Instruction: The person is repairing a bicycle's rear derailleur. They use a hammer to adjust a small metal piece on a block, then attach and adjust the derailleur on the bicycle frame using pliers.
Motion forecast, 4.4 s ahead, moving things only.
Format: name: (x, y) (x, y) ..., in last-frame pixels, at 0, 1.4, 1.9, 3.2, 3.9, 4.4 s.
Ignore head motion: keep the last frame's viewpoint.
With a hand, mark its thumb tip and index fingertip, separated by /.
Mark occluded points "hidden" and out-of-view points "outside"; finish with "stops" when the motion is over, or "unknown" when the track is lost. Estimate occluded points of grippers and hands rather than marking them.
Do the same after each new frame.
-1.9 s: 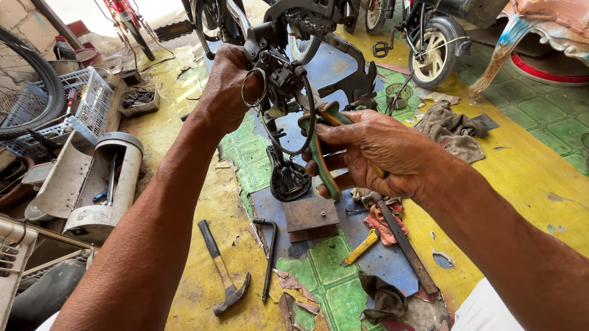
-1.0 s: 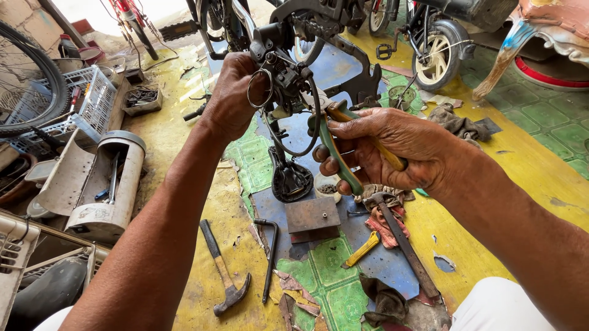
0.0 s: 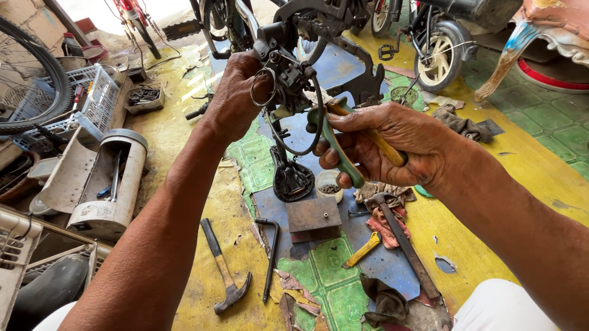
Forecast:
green and yellow handled pliers: (342, 132) (336, 130) (339, 147) (324, 86) (321, 86) (332, 91)
left hand: (277, 75)/(275, 72) (280, 76)/(287, 83) (283, 71)/(285, 79) (275, 73)/(287, 79) (279, 68)/(279, 70) (281, 68)/(279, 66)
right hand: (336, 116)/(329, 125) (327, 117)/(321, 134) (337, 132)/(325, 149) (308, 84)/(299, 88) (306, 86)/(303, 90) (318, 85)/(310, 92)

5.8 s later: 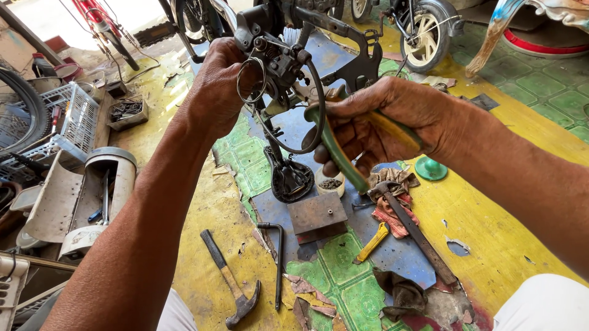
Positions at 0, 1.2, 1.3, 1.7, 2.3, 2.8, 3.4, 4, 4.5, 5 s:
green and yellow handled pliers: (348, 125) (365, 101) (362, 102) (348, 112) (359, 120) (361, 124) (359, 118) (362, 119) stops
left hand: (262, 62)/(254, 60) (271, 64)/(265, 83) (276, 63)/(272, 81) (275, 63)/(269, 74) (273, 63)/(271, 61) (275, 64)/(276, 71) (272, 67)/(270, 80) (270, 70)/(282, 73) (267, 70)/(279, 73) (270, 67)/(273, 74)
right hand: (337, 105)/(317, 137) (341, 78)/(335, 101) (336, 81)/(336, 101) (324, 103)/(333, 109) (343, 91)/(340, 116) (348, 92)/(334, 130) (347, 89)/(337, 122) (350, 88)/(341, 124) (351, 89)/(342, 126) (347, 90)/(351, 118)

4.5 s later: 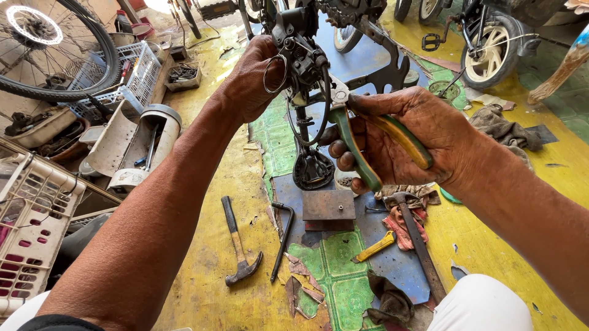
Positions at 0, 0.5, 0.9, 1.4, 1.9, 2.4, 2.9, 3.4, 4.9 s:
green and yellow handled pliers: (362, 127) (364, 126) (360, 126) (359, 135) (356, 124) (354, 122) (353, 126) (343, 159) (333, 91)
left hand: (286, 63)/(304, 66) (293, 60)/(300, 66) (299, 62)/(295, 72) (291, 62)/(301, 71) (287, 66)/(303, 71) (286, 66)/(298, 76) (300, 62)/(298, 73) (298, 56)/(302, 62) (291, 54)/(307, 60)
right hand: (359, 95)/(340, 129) (354, 95)/(350, 122) (350, 95)/(338, 126) (354, 109)/(337, 132) (350, 94)/(338, 124) (346, 92)/(334, 118) (340, 95)/(331, 124) (333, 139)/(320, 159) (307, 78)/(315, 67)

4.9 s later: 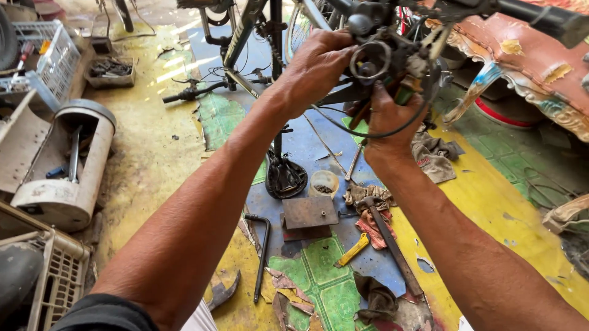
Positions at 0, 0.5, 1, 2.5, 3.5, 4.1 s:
green and yellow handled pliers: (400, 90) (415, 82) (392, 84) (412, 125) (477, 137) (403, 125)
left hand: (367, 49)/(369, 58) (345, 64)/(344, 47) (356, 63)/(357, 49) (363, 51)/(354, 28) (330, 42)/(342, 41) (339, 38)/(339, 32)
right hand: (375, 75)/(382, 66) (385, 68)/(385, 68) (372, 58)/(373, 61) (396, 121)/(399, 131) (457, 129)/(449, 143) (385, 124)/(390, 134)

